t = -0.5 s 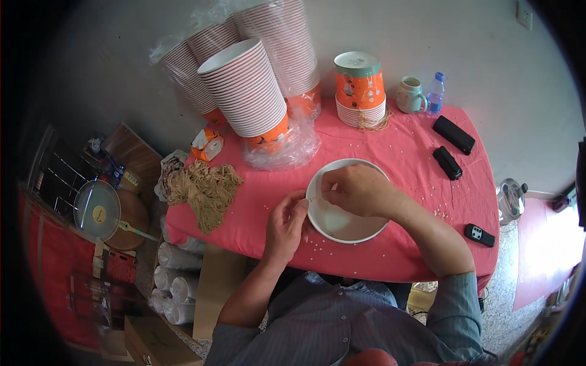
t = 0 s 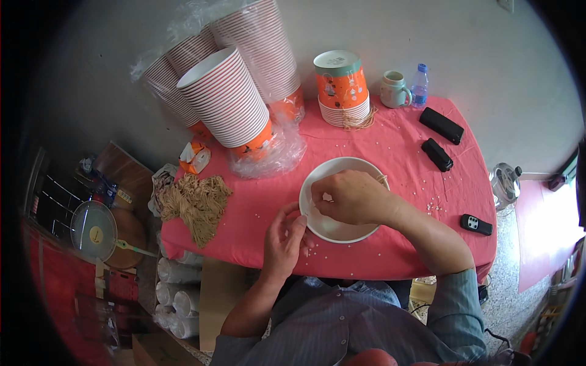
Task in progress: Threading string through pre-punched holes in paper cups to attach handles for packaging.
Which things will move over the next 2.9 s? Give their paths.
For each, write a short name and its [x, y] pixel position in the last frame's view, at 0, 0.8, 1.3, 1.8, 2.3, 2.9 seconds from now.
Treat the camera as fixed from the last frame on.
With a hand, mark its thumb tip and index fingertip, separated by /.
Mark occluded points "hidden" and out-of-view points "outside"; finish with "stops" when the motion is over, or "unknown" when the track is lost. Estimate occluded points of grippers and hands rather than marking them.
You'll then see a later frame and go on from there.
right hand: [322, 205]/[323, 203] [319, 212]/[316, 208] [319, 211]/[316, 207] [317, 209]/[318, 209] [316, 209]/[312, 206] [314, 210]/[310, 207]

